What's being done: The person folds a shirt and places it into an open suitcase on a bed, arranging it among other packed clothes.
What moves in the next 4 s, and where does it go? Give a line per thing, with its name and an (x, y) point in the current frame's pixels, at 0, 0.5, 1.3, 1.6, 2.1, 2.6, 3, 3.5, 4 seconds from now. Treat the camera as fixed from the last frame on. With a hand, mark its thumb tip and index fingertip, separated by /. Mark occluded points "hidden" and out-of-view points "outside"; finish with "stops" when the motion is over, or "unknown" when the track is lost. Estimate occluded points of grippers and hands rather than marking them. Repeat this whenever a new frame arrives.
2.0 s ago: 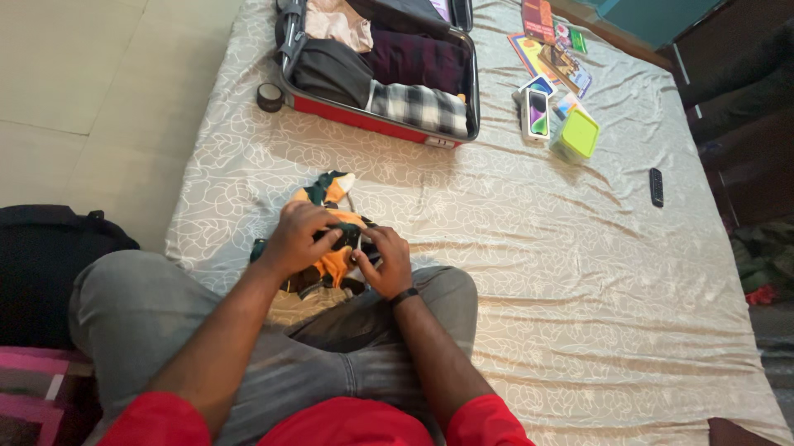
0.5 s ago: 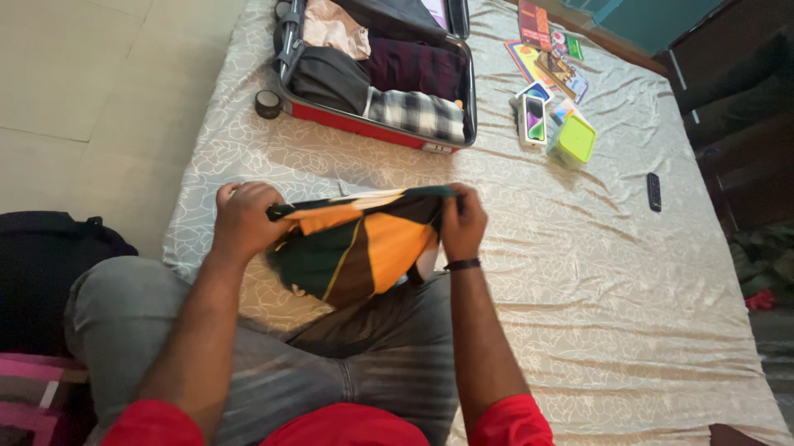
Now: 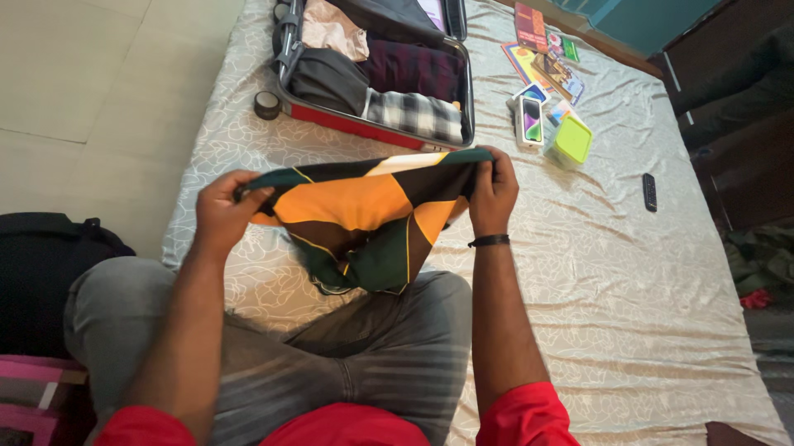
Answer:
orange, green and black patterned shirt: (360, 216) (344, 188) (293, 137) (331, 137) (341, 181) (349, 217) (351, 241) (345, 235) (349, 244)
left hand: (269, 189)/(264, 180) (230, 111)/(222, 96) outside outside (184, 37)/(185, 49) (284, 135)/(290, 143) (344, 211)/(345, 217) (353, 233)/(360, 225) (351, 235)/(351, 225)
right hand: (485, 157)/(479, 151) (476, 160)/(482, 160) (487, 173)/(484, 169) (551, 134)/(544, 130) (526, 158)/(521, 165) (451, 186)/(448, 192) (383, 205)/(375, 211) (355, 234)/(353, 211) (361, 230)/(355, 218)

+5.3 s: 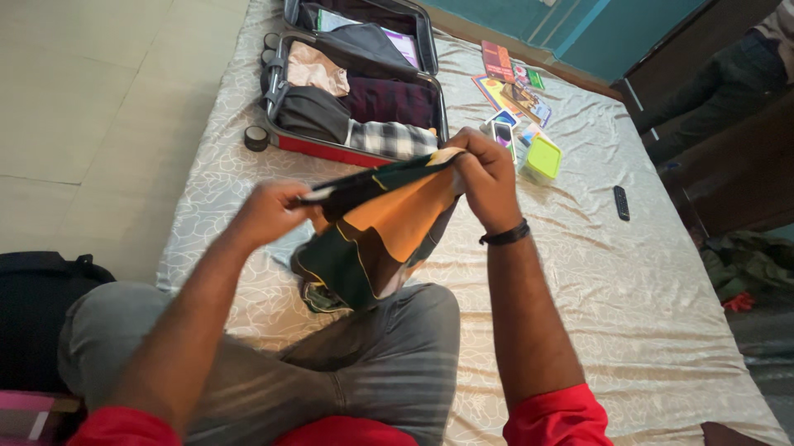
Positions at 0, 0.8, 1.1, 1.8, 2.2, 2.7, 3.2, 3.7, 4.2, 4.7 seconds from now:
orange, green and black patterned shirt: (372, 229) (382, 168) (361, 178) (330, 203) (323, 210) (342, 235) (345, 245) (349, 248) (348, 248) (340, 242)
left hand: (311, 212)/(314, 204) (276, 69)/(286, 52) (271, 75)/(284, 55) (261, 103)/(272, 92) (272, 125)/(278, 111) (328, 151)/(330, 151) (364, 187)/(375, 168) (386, 210)/(383, 181) (385, 211)/(384, 182) (362, 196)/(365, 180)
right hand: (460, 155)/(446, 161) (527, 92)/(526, 77) (488, 123)/(488, 113) (427, 165)/(427, 159) (412, 185)/(411, 178) (417, 226)/(422, 218) (415, 244)/(422, 241) stops

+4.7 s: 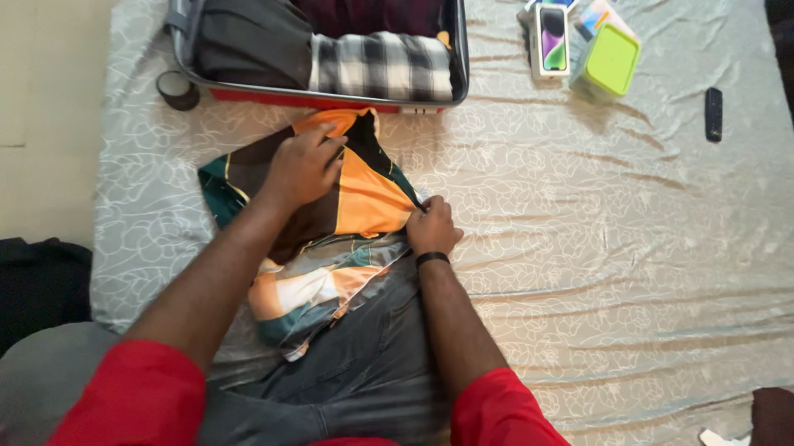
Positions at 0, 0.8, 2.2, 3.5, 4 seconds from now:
orange, green and black patterned shirt: (320, 223) (299, 239) (303, 222) (309, 207) (313, 211)
left hand: (340, 164)/(343, 139) (190, 217)/(184, 200) (249, 213)/(241, 181) (198, 138)/(197, 126) (203, 140)/(196, 128)
right hand: (421, 210)/(427, 205) (358, 259)/(352, 248) (268, 271)/(251, 254) (271, 261)/(258, 249) (271, 262)/(260, 249)

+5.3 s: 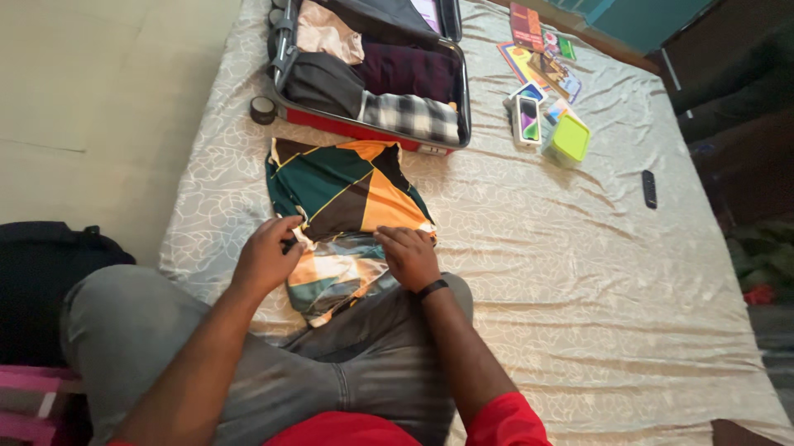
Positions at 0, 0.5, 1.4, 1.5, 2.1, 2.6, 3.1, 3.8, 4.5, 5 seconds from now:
orange, green and black patterned shirt: (347, 221) (351, 227) (348, 219) (347, 219) (348, 213) (348, 211) (354, 203) (350, 205) (343, 194) (347, 190)
left hand: (303, 245)/(299, 219) (310, 260)/(306, 246) (339, 271)/(338, 270) (339, 268)/(337, 266) (344, 268)/(342, 239) (347, 281)/(347, 269) (302, 225)/(300, 221) (278, 188)/(278, 184) (284, 148)/(278, 143) (310, 176)/(305, 152)
right hand: (386, 249)/(376, 236) (388, 258)/(381, 246) (358, 301)/(360, 284) (361, 291)/(363, 281) (404, 254)/(393, 259) (411, 249)/(399, 257) (431, 240)/(422, 234) (423, 192)/(418, 191) (406, 168)/(404, 170) (398, 173)/(405, 164)

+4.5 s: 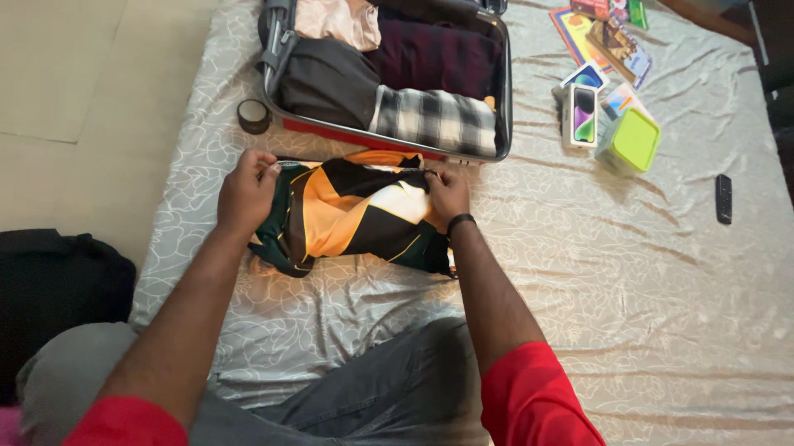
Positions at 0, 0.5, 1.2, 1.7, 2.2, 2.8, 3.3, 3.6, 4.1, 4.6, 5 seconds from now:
orange, green and black patterned shirt: (351, 213) (356, 208) (357, 211) (359, 218) (358, 217) (356, 211) (354, 220) (354, 237) (355, 247) (352, 261) (353, 259)
left hand: (276, 165)/(269, 158) (310, 197)/(303, 168) (333, 246)/(321, 197) (336, 283)/(332, 242) (325, 275)/(325, 247) (314, 268)/(312, 251) (278, 265)/(285, 258) (259, 290)/(267, 284) (259, 313)/(273, 303) (327, 333)/(323, 278) (336, 327)/(334, 280)
right hand: (429, 175)/(427, 177) (419, 182)/(428, 170) (430, 231)/(446, 209) (418, 265)/(432, 235) (417, 269)/(427, 241) (416, 266)/(415, 240) (428, 266)/(421, 255) (433, 277)/(425, 273) (432, 283)/(425, 279) (414, 294)/(418, 275) (413, 292)/(415, 269)

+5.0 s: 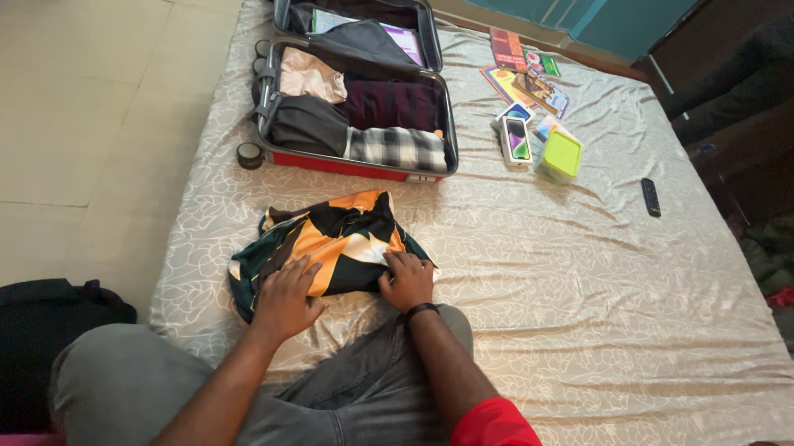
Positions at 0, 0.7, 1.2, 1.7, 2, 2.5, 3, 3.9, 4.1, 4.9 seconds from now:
orange, green and black patterned shirt: (333, 248) (327, 253) (327, 250) (327, 250) (324, 253) (322, 249) (318, 252) (312, 251) (311, 250) (296, 254)
left hand: (323, 305)/(318, 262) (323, 306)/(319, 265) (357, 297)/(363, 265) (405, 295)/(406, 272) (399, 293)/(400, 280) (391, 278)/(391, 268) (394, 276)/(389, 260) (358, 264)/(362, 254) (352, 262)/(357, 250) (293, 263)/(297, 255)
right hand: (386, 274)/(385, 254) (397, 265)/(404, 251) (407, 265)/(441, 254) (411, 266)/(428, 256) (405, 263)/(417, 255) (399, 259)/(404, 247) (388, 265)/(392, 245) (381, 270)/(383, 240) (382, 269)/(385, 240) (354, 279)/(356, 254)

